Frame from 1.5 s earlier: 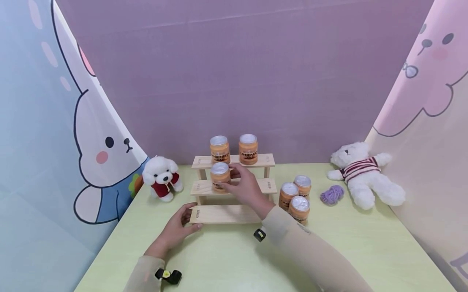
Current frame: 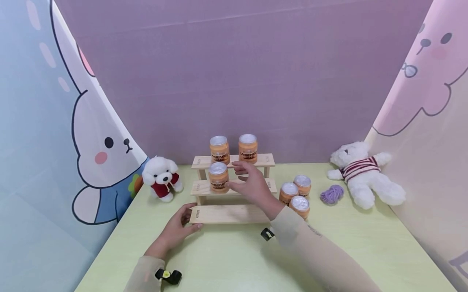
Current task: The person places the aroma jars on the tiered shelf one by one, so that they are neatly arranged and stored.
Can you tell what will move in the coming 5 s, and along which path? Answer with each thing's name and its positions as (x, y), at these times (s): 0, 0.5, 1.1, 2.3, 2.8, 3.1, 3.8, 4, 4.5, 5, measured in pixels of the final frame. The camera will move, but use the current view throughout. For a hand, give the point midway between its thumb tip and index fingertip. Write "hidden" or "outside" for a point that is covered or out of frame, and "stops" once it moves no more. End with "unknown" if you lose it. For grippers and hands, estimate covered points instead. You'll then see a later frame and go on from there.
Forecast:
right hand: (228, 174) (248, 179) (277, 189) (302, 200) (301, 205) (300, 207) (298, 208) (298, 209) (298, 208) (301, 206)

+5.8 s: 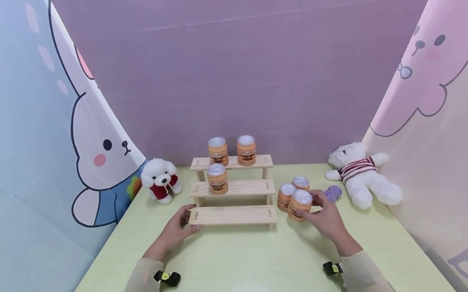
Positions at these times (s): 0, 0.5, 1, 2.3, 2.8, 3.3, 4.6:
orange aroma jar: (300, 205) (300, 197) (294, 188) (274, 178) (262, 178) (255, 178) (248, 178)
right hand: (302, 202) (301, 193) (295, 185) (274, 174) (261, 174) (254, 174) (250, 176)

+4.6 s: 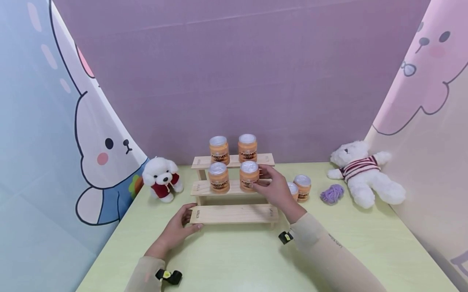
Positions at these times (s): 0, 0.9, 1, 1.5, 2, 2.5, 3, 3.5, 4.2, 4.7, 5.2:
orange aroma jar: (302, 188) (302, 188) (302, 188) (302, 188) (302, 188) (302, 188) (301, 188) (301, 188) (302, 188) (306, 179) (306, 168)
right hand: (251, 175) (266, 172) (271, 169) (293, 160) (299, 165) (298, 172) (299, 179) (299, 181) (300, 181) (307, 172) (309, 160)

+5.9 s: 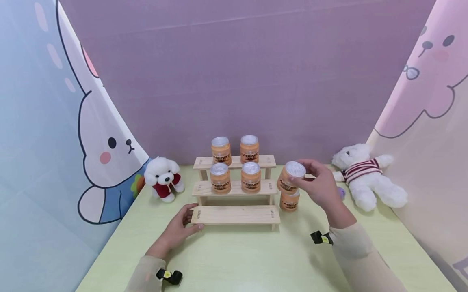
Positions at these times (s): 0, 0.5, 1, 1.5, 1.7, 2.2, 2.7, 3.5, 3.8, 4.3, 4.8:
orange aroma jar: (291, 178) (278, 189) (264, 198) (252, 203) (247, 204) (236, 206) (233, 207) (225, 207) (220, 208) stops
right hand: (292, 171) (277, 182) (264, 192) (249, 197) (244, 199) (233, 202) (229, 202) (224, 205) (220, 206) (220, 206) (226, 205)

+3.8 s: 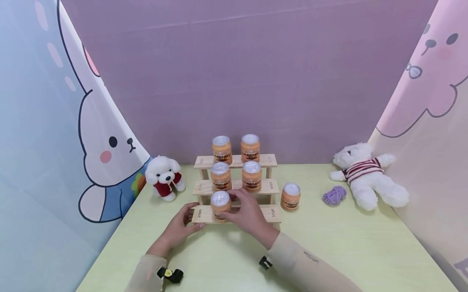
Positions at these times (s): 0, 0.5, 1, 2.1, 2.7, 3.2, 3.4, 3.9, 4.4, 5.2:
right hand: (221, 205) (221, 205) (227, 204) (277, 189) (295, 189) (290, 193) (290, 193) (291, 193) (293, 192) (294, 190)

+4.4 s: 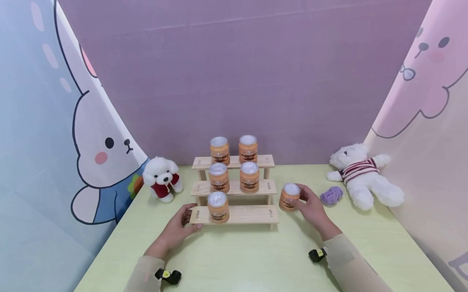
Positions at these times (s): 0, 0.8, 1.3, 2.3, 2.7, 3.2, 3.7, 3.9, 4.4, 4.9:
orange aroma jar: (290, 197) (291, 194) (290, 191) (279, 201) (274, 204) (270, 206) (267, 206) (265, 206) (257, 207) (252, 208)
right hand: (290, 193) (292, 190) (292, 187) (282, 196) (274, 199) (270, 201) (267, 202) (266, 203) (259, 205) (256, 206)

